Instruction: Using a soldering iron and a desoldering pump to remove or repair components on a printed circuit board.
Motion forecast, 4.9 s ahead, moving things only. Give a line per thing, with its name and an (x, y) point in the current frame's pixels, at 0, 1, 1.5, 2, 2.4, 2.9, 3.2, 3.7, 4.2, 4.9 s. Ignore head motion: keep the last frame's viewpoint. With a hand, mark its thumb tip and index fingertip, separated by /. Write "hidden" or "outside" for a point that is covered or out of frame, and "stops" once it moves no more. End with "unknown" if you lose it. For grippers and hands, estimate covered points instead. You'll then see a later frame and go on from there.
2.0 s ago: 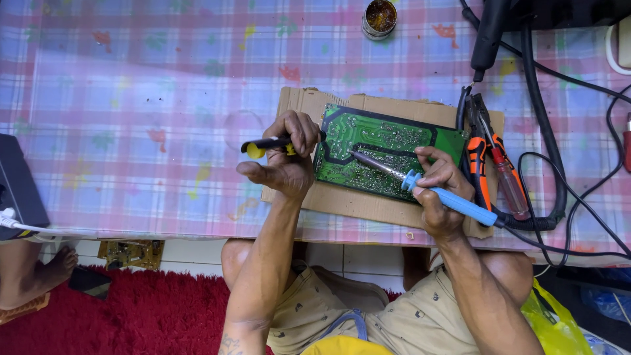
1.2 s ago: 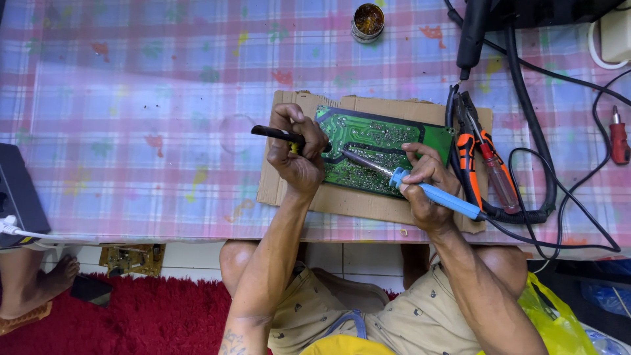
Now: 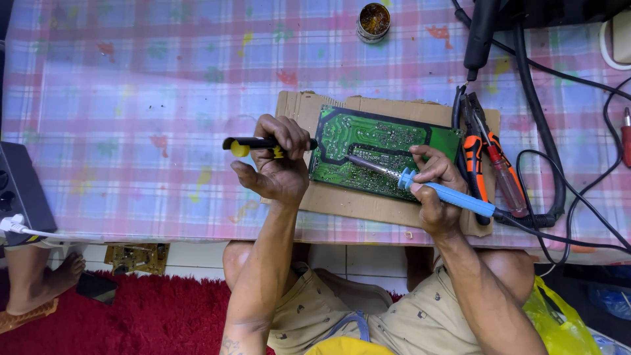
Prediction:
blue-handled soldering iron: (418, 183) (416, 181) (418, 180) (422, 182) (411, 181) (409, 181) (405, 185) (406, 189) (424, 183) (394, 181)
black and yellow desoldering pump: (270, 144) (298, 146) (313, 137) (300, 150) (265, 123) (275, 145) (280, 143) (297, 143) (284, 142) (289, 114)
left hand: (229, 170)/(285, 147) (270, 140)/(306, 135) (288, 132)/(313, 112) (272, 170)/(312, 129) (260, 129)/(275, 107) (233, 163)/(291, 157) (260, 141)/(297, 146) (281, 137)/(300, 120) (240, 157)/(291, 123) (301, 124)/(273, 85)
right hand: (413, 181)/(419, 183) (413, 173)/(418, 176) (413, 173)/(420, 176) (421, 177)/(426, 179) (409, 178)/(412, 179) (407, 178)/(411, 180) (400, 185)/(405, 187) (398, 189)/(403, 191) (423, 184)/(425, 183) (385, 195)/(375, 180)

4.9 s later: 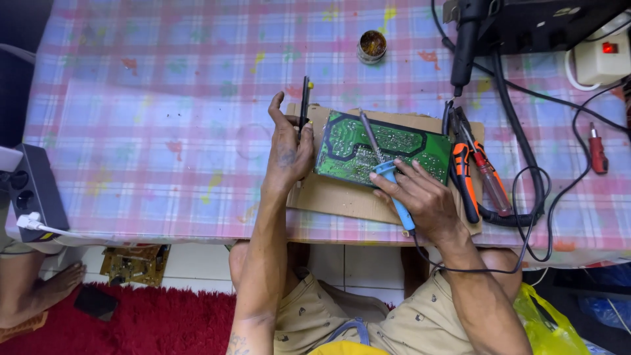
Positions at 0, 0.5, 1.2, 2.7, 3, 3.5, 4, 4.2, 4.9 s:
blue-handled soldering iron: (387, 177) (515, 106) (493, 136) (387, 182) (397, 175) (427, 151) (419, 158) (419, 157) (413, 166)
black and yellow desoldering pump: (304, 110) (320, 120) (333, 163) stops
green printed circuit board: (384, 154) (434, 93) (412, 116) (361, 138) (367, 141) (366, 150) stops
left hand: (304, 129)/(281, 94) (312, 143)/(313, 120) (392, 146)/(385, 121) (346, 130)/(346, 130) (348, 125)/(347, 123) (344, 137)/(341, 129) (343, 136)/(342, 129) (348, 135)/(348, 130) (338, 134)/(338, 131)
right hand: (379, 190)/(371, 176) (490, 114)/(499, 103) (468, 143)/(484, 135) (362, 194)/(370, 191) (378, 199)/(380, 186) (438, 154)/(432, 140) (434, 159)/(426, 147) (433, 159)/(425, 148) (423, 166)/(417, 158)

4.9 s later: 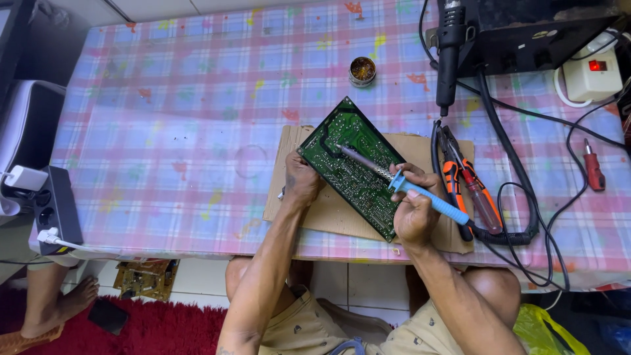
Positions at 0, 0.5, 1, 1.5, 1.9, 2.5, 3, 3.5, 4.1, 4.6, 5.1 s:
blue-handled soldering iron: (401, 184) (390, 197) (386, 198) (387, 199) (389, 199) (402, 191) (404, 187) (401, 190) (399, 191) (391, 195) (391, 194)
left hand: (332, 153)/(332, 150) (330, 152)/(331, 151) (330, 152)/(330, 152) (334, 151)/(333, 147) (337, 150)/(339, 145) (340, 158)/(342, 157) (334, 164)/(336, 164) (316, 185)/(316, 186) (307, 192)/(307, 193) stops
right hand: (411, 185)/(406, 177) (391, 203)/(388, 193) (384, 204)/(381, 197) (389, 204)/(387, 195) (392, 204)/(391, 196) (405, 200)/(407, 187) (403, 192)/(415, 183) (400, 194)/(407, 187) (397, 194)/(404, 189) (389, 197)/(395, 192) (388, 198)/(394, 193)

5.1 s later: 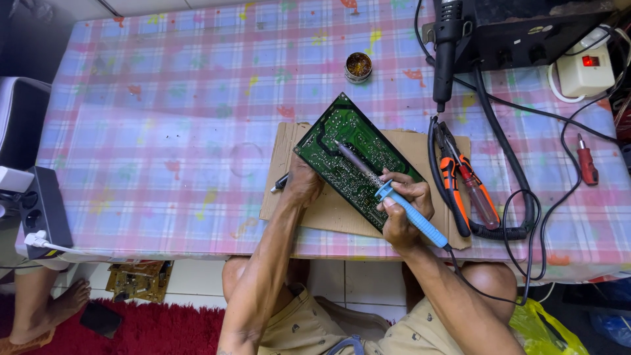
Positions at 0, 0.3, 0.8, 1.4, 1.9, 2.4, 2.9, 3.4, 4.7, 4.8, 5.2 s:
blue-handled soldering iron: (389, 194) (388, 194) (387, 195) (398, 190) (399, 192) (397, 193) (432, 187) (413, 180) (461, 175) (460, 176) (449, 183)
left hand: (302, 191)/(302, 192) (301, 190)/(300, 191) (321, 166)/(319, 166) (330, 154)/(327, 153) (332, 153)/(329, 154) (284, 137)/(321, 151) (303, 135)/(315, 147) (301, 135)/(311, 145) (294, 142)/(303, 137) stops
right hand: (386, 198)/(392, 193) (385, 197)/(390, 191) (384, 198)/(389, 192) (400, 194)/(408, 184) (403, 195)/(407, 186) (397, 196)/(401, 187) (426, 184)/(436, 171) (410, 181)/(417, 171) (453, 168)/(460, 168) (451, 170)/(457, 169) (438, 190)/(436, 185)

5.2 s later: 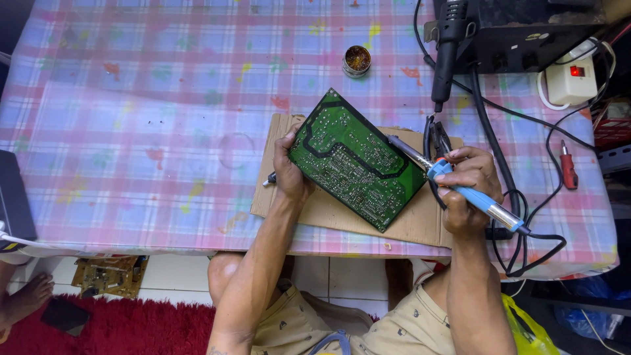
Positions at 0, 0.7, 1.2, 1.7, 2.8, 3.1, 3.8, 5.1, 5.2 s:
blue-handled soldering iron: (453, 180) (464, 178) (462, 172) (458, 173) (438, 193) (442, 191) (492, 170) (472, 138) (466, 138)
green printed circuit board: (357, 160) (356, 160) (356, 162) (355, 162) (356, 163) (355, 164) (373, 158) (384, 182) (381, 181)
left hand: (293, 134)/(304, 128) (290, 136)/(303, 129) (291, 138)/(304, 130) (287, 137)/(304, 132) (290, 139)/(305, 132) (291, 140)/(305, 133) (292, 133)/(308, 133) (342, 179)/(328, 160) (340, 178)/(325, 157)
right hand: (441, 187)/(439, 182) (456, 184)/(454, 177) (464, 167)/(467, 166) (468, 166)/(467, 172) (431, 199)/(422, 198) (434, 197)/(433, 191) (492, 184)/(496, 172) (501, 153)/(491, 139) (499, 152)/(487, 138)

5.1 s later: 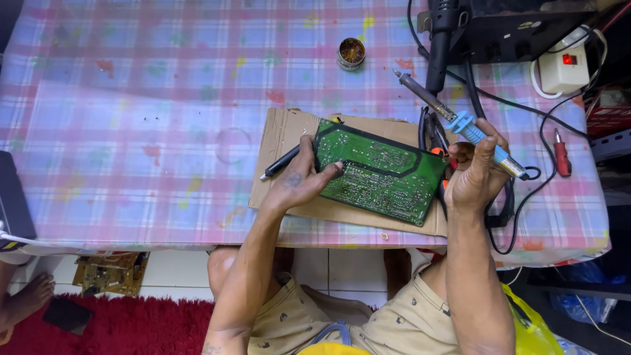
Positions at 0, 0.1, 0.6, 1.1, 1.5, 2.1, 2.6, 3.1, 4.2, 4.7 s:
blue-handled soldering iron: (463, 125) (458, 126) (447, 135) (447, 136) (455, 155) (421, 171) (420, 171) (426, 171) (446, 164) (429, 166)
black and yellow desoldering pump: (294, 153) (294, 153) (294, 153) (294, 153) (313, 140) (300, 130) (322, 130) stops
left hand: (337, 170)/(323, 151) (335, 168)/(320, 148) (328, 169)/(312, 143) (337, 166)/(306, 154) (306, 150)/(289, 143) (283, 146)/(277, 147) (320, 145)/(311, 150) (323, 159)/(304, 158) (317, 158)/(302, 158) (316, 162)/(305, 152)
right hand: (492, 139)/(483, 126) (491, 138)/(478, 125) (484, 141)/(467, 132) (485, 140)/(468, 135) (484, 144)/(478, 150) (434, 156)/(427, 168) (434, 159)/(426, 169) (440, 154)/(433, 166) (466, 151)/(462, 163) (444, 151)/(434, 161)

